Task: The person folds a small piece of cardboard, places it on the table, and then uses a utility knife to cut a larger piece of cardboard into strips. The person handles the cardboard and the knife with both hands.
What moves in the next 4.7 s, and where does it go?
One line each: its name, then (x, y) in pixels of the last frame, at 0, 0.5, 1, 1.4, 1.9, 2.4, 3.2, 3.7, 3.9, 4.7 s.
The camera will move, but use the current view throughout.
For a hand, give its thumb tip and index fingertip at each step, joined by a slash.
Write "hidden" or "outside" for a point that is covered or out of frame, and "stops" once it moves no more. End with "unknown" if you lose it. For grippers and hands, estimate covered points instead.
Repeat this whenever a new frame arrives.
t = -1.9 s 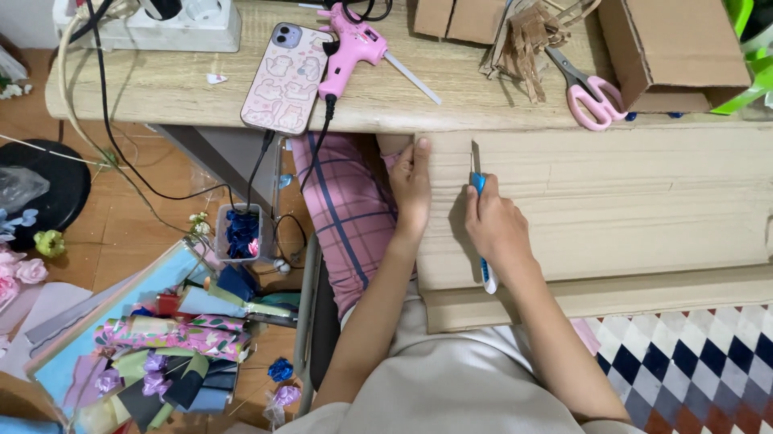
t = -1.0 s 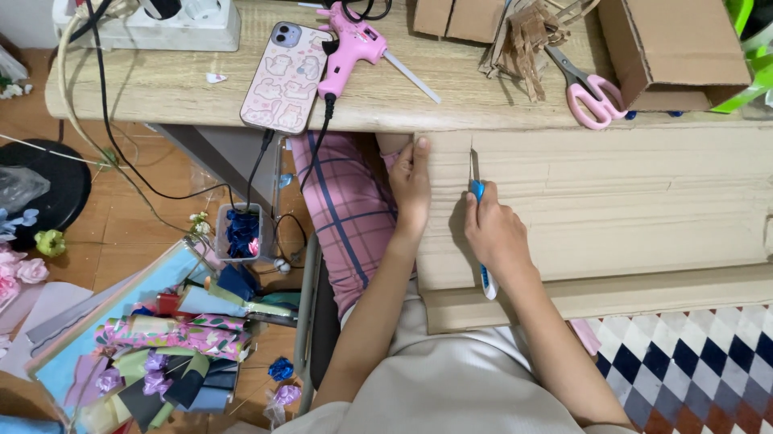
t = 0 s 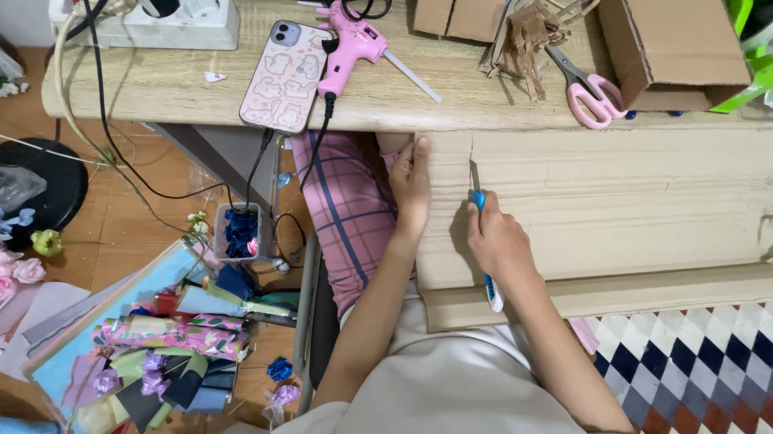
blue and white utility knife: (483, 225) (486, 236) (487, 241) (487, 246) (490, 252) (492, 255) (494, 265) stops
right hand: (474, 206)/(478, 212) (477, 216)/(482, 223) (478, 223)/(484, 229) (477, 229)/(484, 234) (480, 233)/(485, 244) (482, 236)/(488, 248) (487, 244)/(490, 256) (485, 245)/(489, 259) (487, 247)/(490, 260) (485, 252)/(485, 257)

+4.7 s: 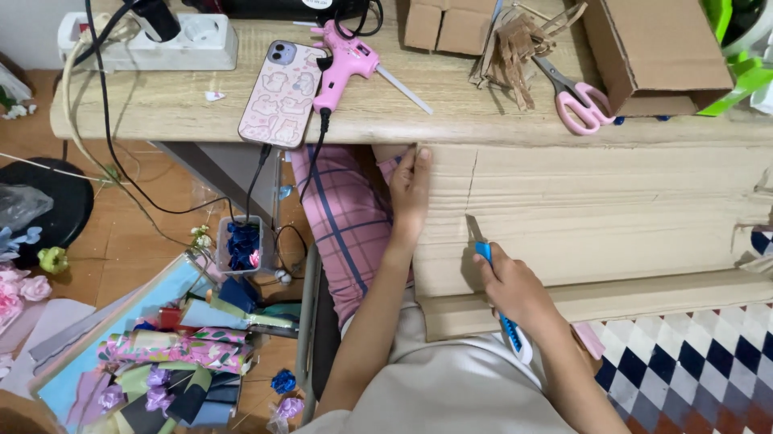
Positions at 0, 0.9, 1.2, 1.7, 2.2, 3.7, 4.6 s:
blue and white utility knife: (493, 276) (490, 236) (488, 236) (485, 235) (483, 234) (486, 238) (492, 258)
large cardboard sheet: (592, 231) (604, 137) (599, 136) (596, 141) (593, 140) (591, 152) (596, 151)
left hand: (422, 152)/(430, 145) (375, 122)/(388, 109) (377, 125)/(395, 128) (396, 131)/(368, 101) (477, 102)/(458, 81) (460, 78)/(448, 88) (465, 78)/(450, 86)
right hand: (480, 260)/(481, 265) (473, 219)/(483, 222) (471, 217)/(482, 217) (469, 217)/(479, 217) (471, 216)/(479, 212) (471, 221)/(484, 223) (478, 240)/(491, 245)

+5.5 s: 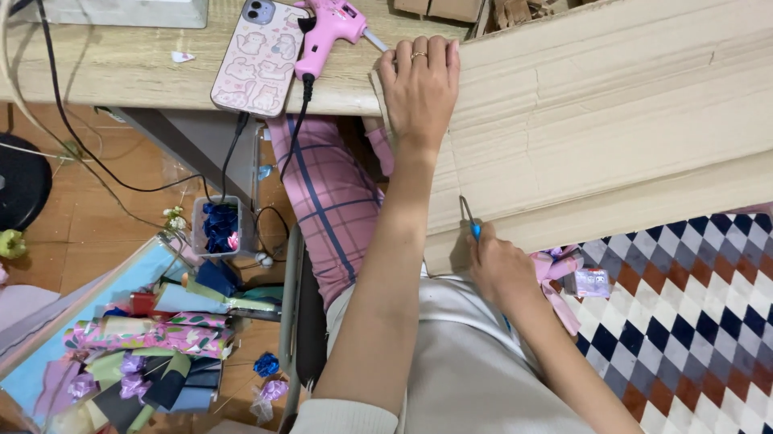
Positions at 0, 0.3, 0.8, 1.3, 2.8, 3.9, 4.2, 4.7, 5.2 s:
blue and white utility knife: (486, 256) (488, 265) (492, 276) (496, 283) (510, 314) (539, 246) (492, 175) (461, 129) (460, 120)
large cardboard sheet: (587, 123) (586, 122) (585, 124) (587, 127) (589, 129) (602, 121) (604, 116) (601, 122) (599, 124)
left hand: (456, 41)/(440, 53) (455, 42)/(440, 54) (455, 42)/(440, 54) (454, 42)/(441, 56) (453, 44)/(442, 56) (419, 64)/(441, 43) (415, 65)/(428, 38) (426, 49)/(422, 64) (427, 51)/(422, 64)
right hand: (471, 237)/(482, 245) (473, 246)/(482, 253) (476, 259)/(484, 264) (479, 269)/(485, 269) (488, 300)/(504, 308) (529, 233)/(523, 233) (480, 161)/(483, 163) (450, 113)/(459, 120) (445, 103)/(458, 108)

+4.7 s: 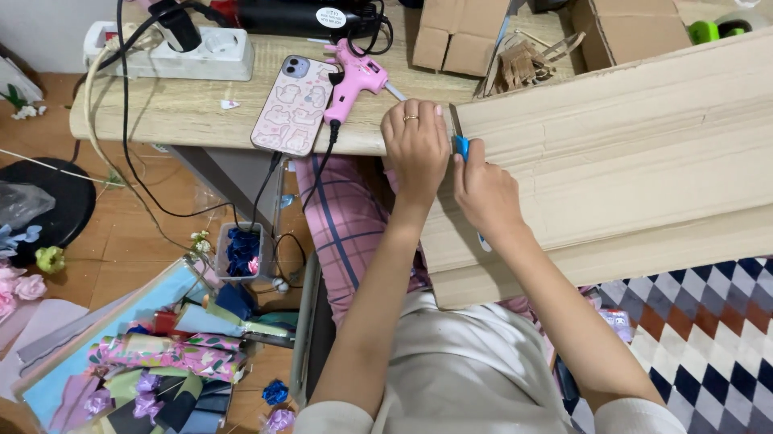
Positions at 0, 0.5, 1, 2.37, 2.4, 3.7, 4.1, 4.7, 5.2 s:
blue and white utility knife: (469, 172) (468, 164) (461, 147) (465, 154) (465, 155) (481, 169) (469, 171) (469, 179) (468, 171)
right hand: (458, 158)/(467, 164) (454, 150)/(466, 154) (450, 129)/(462, 133) (454, 137)/(464, 143) (455, 138)/(464, 145) (475, 172)/(480, 167) (458, 172)/(469, 159) (462, 190)/(474, 182) (466, 178)/(473, 172)

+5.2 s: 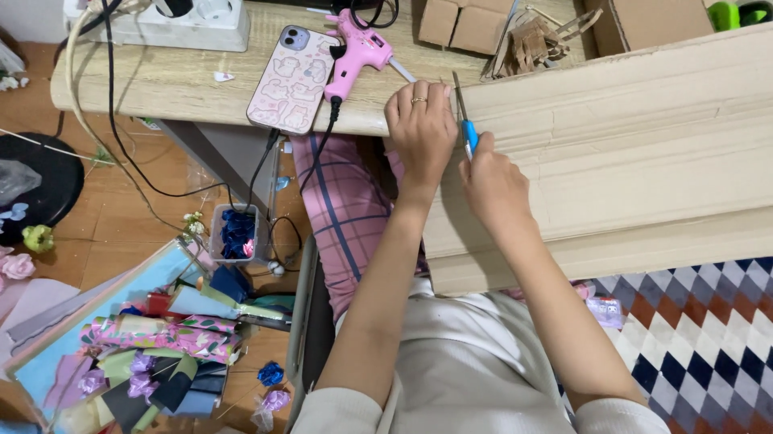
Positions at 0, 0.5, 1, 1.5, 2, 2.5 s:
blue and white utility knife: (473, 154) (468, 138) (474, 163) (471, 152) (470, 146) (475, 164)
right hand: (471, 162)/(479, 156) (464, 142)/(473, 137) (470, 171)/(479, 165) (465, 158)/(477, 153) (465, 152)/(475, 149) (470, 169)/(479, 169)

